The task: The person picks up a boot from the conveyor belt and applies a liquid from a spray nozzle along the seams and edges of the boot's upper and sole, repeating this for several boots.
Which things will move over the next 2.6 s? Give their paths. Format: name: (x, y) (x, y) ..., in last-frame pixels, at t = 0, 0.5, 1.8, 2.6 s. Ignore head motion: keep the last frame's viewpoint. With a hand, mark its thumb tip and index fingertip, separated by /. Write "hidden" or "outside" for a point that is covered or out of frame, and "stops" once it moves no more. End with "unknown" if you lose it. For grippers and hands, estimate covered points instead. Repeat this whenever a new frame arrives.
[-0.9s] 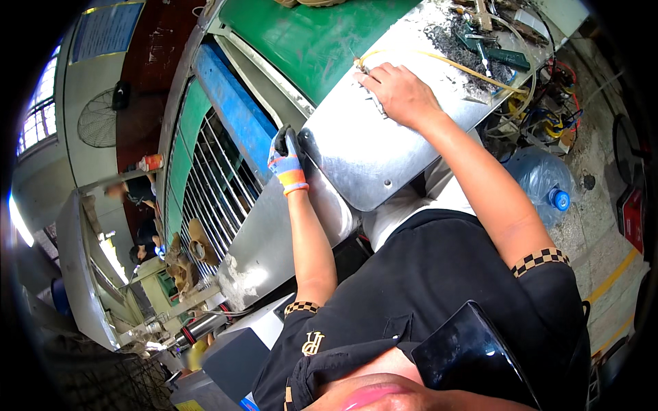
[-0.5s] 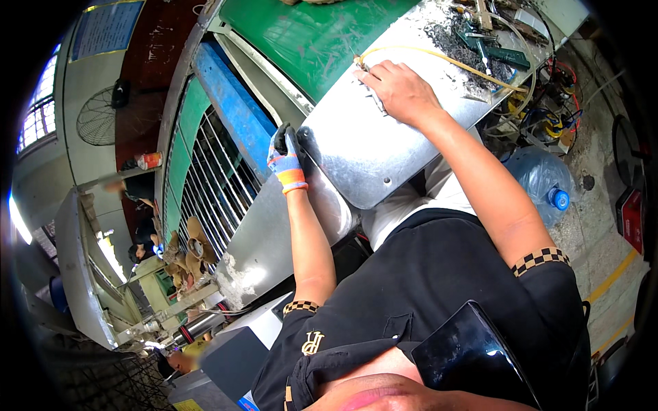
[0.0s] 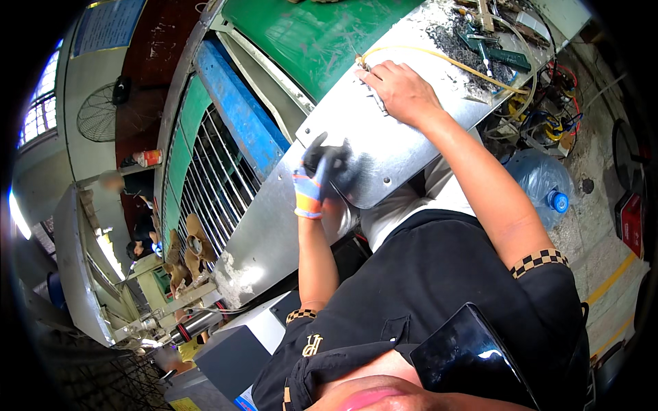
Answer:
metal spray nozzle gun with yellow tube: (371, 82) (371, 84) (413, 128) (368, 157)
left hand: (332, 152)/(322, 133) (316, 139)/(301, 121) (322, 132)/(318, 116) (295, 99)/(320, 89)
right hand: (383, 86)/(359, 71) (383, 88)/(358, 73) (418, 136)/(409, 102) (379, 166)/(362, 144)

